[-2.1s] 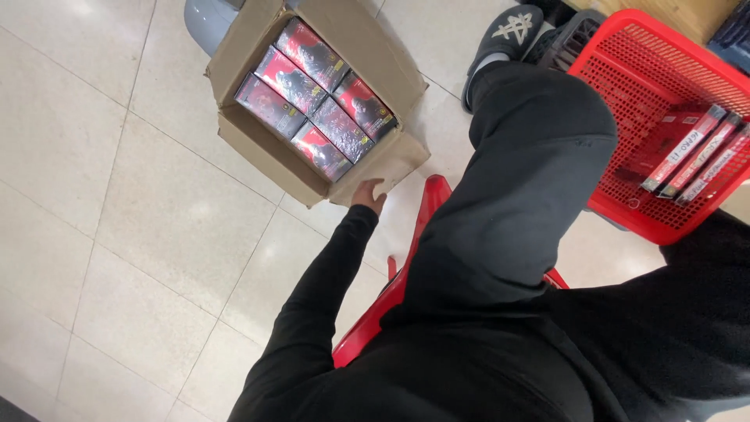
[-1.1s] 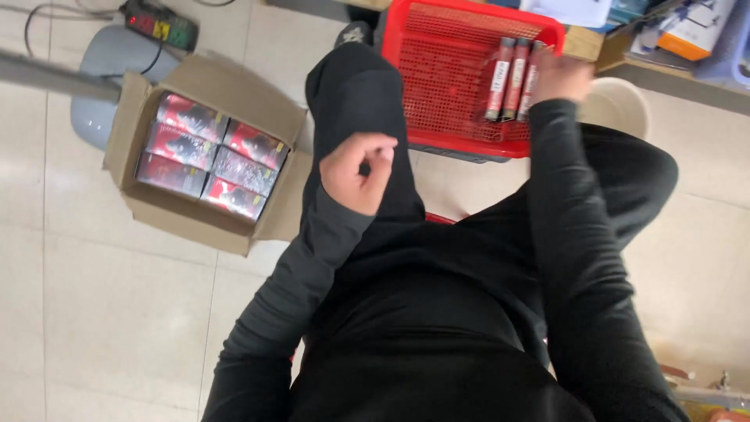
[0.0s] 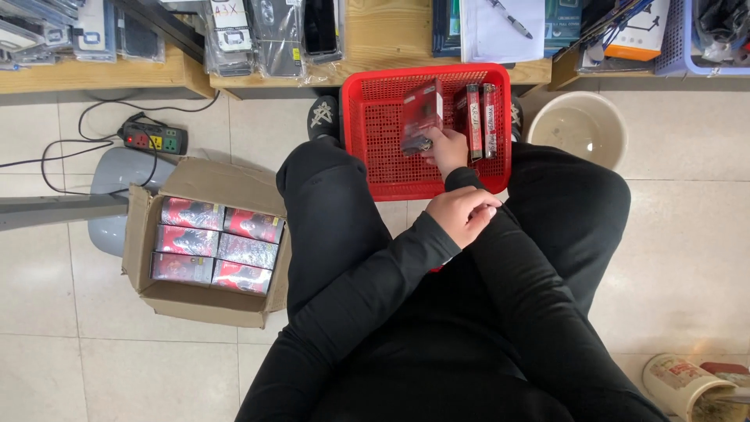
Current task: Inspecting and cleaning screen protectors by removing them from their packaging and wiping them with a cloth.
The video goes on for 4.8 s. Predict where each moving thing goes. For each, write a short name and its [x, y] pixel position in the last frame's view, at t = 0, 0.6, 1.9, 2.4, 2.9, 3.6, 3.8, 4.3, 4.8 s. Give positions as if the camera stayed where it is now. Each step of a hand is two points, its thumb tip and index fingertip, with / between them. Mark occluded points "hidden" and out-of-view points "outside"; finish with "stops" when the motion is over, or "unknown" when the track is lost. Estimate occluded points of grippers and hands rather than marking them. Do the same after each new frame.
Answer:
red and black screen protector pack: [422, 116] [422, 36] [417, 89] [414, 76] [424, 89] [418, 100] [415, 101] [433, 107] [443, 124]
grey cleaning cloth: hidden outside outside outside outside [484, 85] [511, 61] [445, 70] [465, 80]
left hand: [492, 210]/[498, 206] [428, 47]/[373, 19] [418, 82]/[404, 73] [423, 76]/[402, 74] [422, 72]/[412, 84] [405, 72]/[400, 69] [408, 74]/[401, 68] [400, 71]/[425, 54] [412, 81]/[438, 55]
right hand: [428, 129]/[437, 131] [448, 85]/[449, 75] [419, 141]/[424, 126] [494, 47]/[486, 46] outside [494, 82]/[528, 46] [495, 86]/[534, 34] [434, 139]/[434, 70] [426, 159]/[432, 84]

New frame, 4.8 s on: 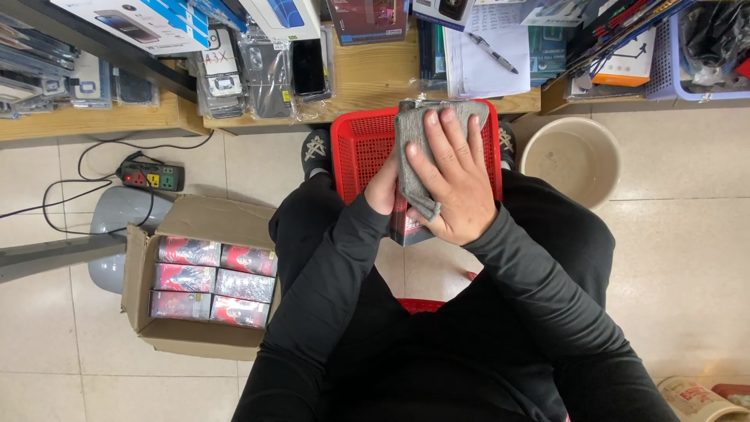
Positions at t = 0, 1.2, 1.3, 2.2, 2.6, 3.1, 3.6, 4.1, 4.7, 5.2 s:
red and black screen protector pack: [422, 176] [418, 184] [407, 149] [437, 194] [407, 155] [390, 140] [424, 184] [391, 143] [416, 181] [373, 134]
grey cleaning cloth: [434, 150] [440, 148] [409, 174] [453, 133] [470, 140] [396, 191] [444, 141] [398, 188] [439, 151] [384, 204]
left hand: [388, 138]/[414, 108] [328, 121]/[385, 104] [328, 121]/[387, 106] [427, 165]/[449, 134] [386, 142]/[407, 113] [354, 118]/[411, 122] [414, 150]/[437, 116] [354, 118]/[418, 122] [399, 143]/[427, 117] [327, 117]/[391, 111]
right hand: [402, 219]/[404, 147] [413, 201]/[421, 134] [386, 228]/[384, 167] [444, 174]/[441, 110] [499, 145]/[475, 130] [381, 237]/[368, 186] [432, 185]/[427, 126] [386, 236]/[368, 185] [426, 198]/[421, 137] [371, 258]/[352, 210]

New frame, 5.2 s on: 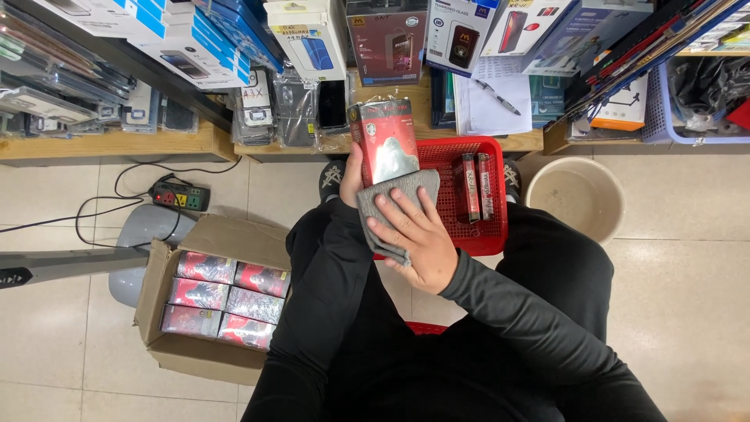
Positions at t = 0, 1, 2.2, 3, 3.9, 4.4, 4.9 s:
red and black screen protector pack: [388, 158] [411, 169] [428, 203] [377, 155] [429, 208] [411, 173] [373, 157]
grey cleaning cloth: [396, 213] [420, 190] [437, 158] [394, 228] [444, 172] [480, 153] [425, 208]
left hand: [349, 141]/[405, 140] [346, 138]/[399, 134] [376, 144]/[424, 146] [343, 137]/[387, 128] [411, 174]/[431, 156] [387, 151]/[420, 144] [341, 144]/[364, 128]
right hand: [382, 265]/[368, 220] [403, 235]/[397, 183] [429, 185]/[428, 138] [377, 268]/[365, 227] [435, 201]/[433, 153] [514, 152]/[496, 150] [440, 225]/[421, 186]

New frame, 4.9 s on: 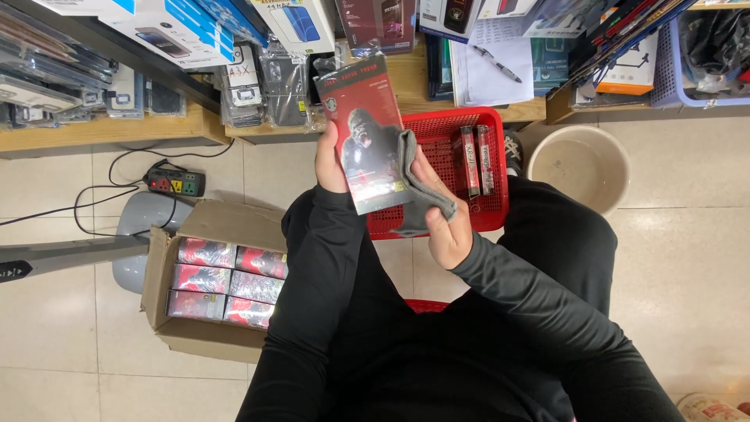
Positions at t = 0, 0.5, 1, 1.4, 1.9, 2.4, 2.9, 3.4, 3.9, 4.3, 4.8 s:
red and black screen protector pack: [364, 135] [426, 179] [374, 136] [393, 149] [408, 161] [351, 130] [426, 158] [417, 157] [353, 128] [358, 117] [413, 145]
grey cleaning cloth: [418, 188] [482, 130] [411, 193] [472, 156] [445, 146] [408, 194] [483, 151] [456, 170] [423, 180] [434, 185] [419, 174]
left hand: [330, 123]/[354, 104] [399, 154]/[410, 131] [349, 120]/[367, 115] [362, 123]/[373, 116] [390, 132]/[401, 112] [319, 127]/[333, 106] [399, 133]/[388, 106] [401, 140]/[387, 107] [320, 114]/[314, 94] [312, 118]/[332, 87] [383, 128]/[409, 113]
right hand: [434, 205]/[414, 164] [494, 146]/[481, 101] [434, 237]/[403, 190] [520, 143]/[482, 135] [442, 182]/[442, 125] [418, 224]/[397, 182] [519, 134]/[481, 110] [460, 146]/[451, 117] [424, 179]/[417, 142] [447, 152]/[419, 155] [396, 229]/[387, 174]

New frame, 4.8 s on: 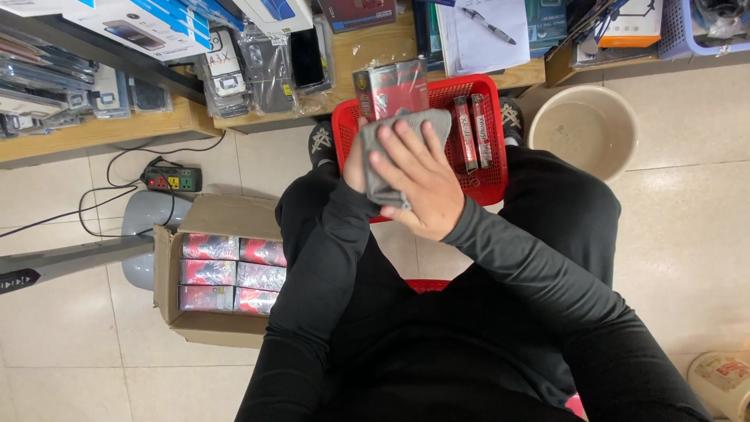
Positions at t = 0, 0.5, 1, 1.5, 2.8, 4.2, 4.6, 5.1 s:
red and black screen protector pack: [396, 123] [410, 165] [328, 105] [365, 131] [392, 138] [408, 208] [400, 198] [395, 190]
grey cleaning cloth: [401, 155] [424, 130] [370, 190] [416, 151] [389, 170] [425, 173] [438, 190] [436, 179]
left hand: [363, 108]/[390, 89] [402, 131]/[416, 103] [291, 105]/[315, 74] [353, 110]/[325, 70] [363, 112]/[363, 81] [393, 167]/[364, 123] [384, 161]/[343, 124] [392, 169]/[387, 148]
right hand: [382, 214]/[367, 157] [403, 186]/[391, 129] [367, 248]/[336, 213] [447, 169]/[414, 141] [407, 210]/[379, 172] [432, 223]/[414, 156] [444, 222]/[427, 173] [450, 195]/[428, 157]

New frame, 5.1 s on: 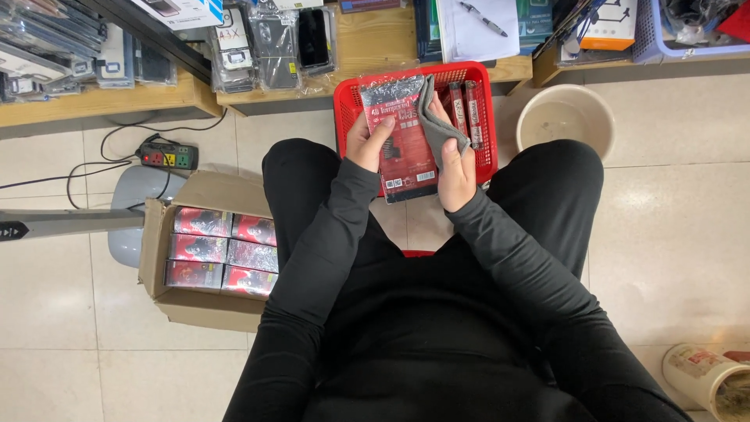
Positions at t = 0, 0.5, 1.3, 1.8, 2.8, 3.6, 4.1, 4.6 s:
red and black screen protector pack: [398, 138] [366, 124] [375, 106] [423, 160] [418, 165] [365, 111] [427, 151] [421, 160]
grey cleaning cloth: [438, 121] [409, 143] [384, 164] [442, 90] [428, 98] [382, 160] [454, 115] [453, 134]
left hand: [396, 123]/[392, 104] [347, 91]/[360, 86] [334, 105]/[376, 91] [406, 133]/[439, 129] [400, 133]/[426, 120] [332, 108]/[384, 101] [426, 155]/[417, 104] [430, 177]/[424, 113]
right hand: [451, 133]/[431, 102] [427, 160]/[402, 126] [384, 205]/[362, 165] [444, 102]/[439, 61] [410, 145]/[408, 89] [376, 207]/[358, 165] [459, 132]/[450, 79] [486, 153]/[440, 117]

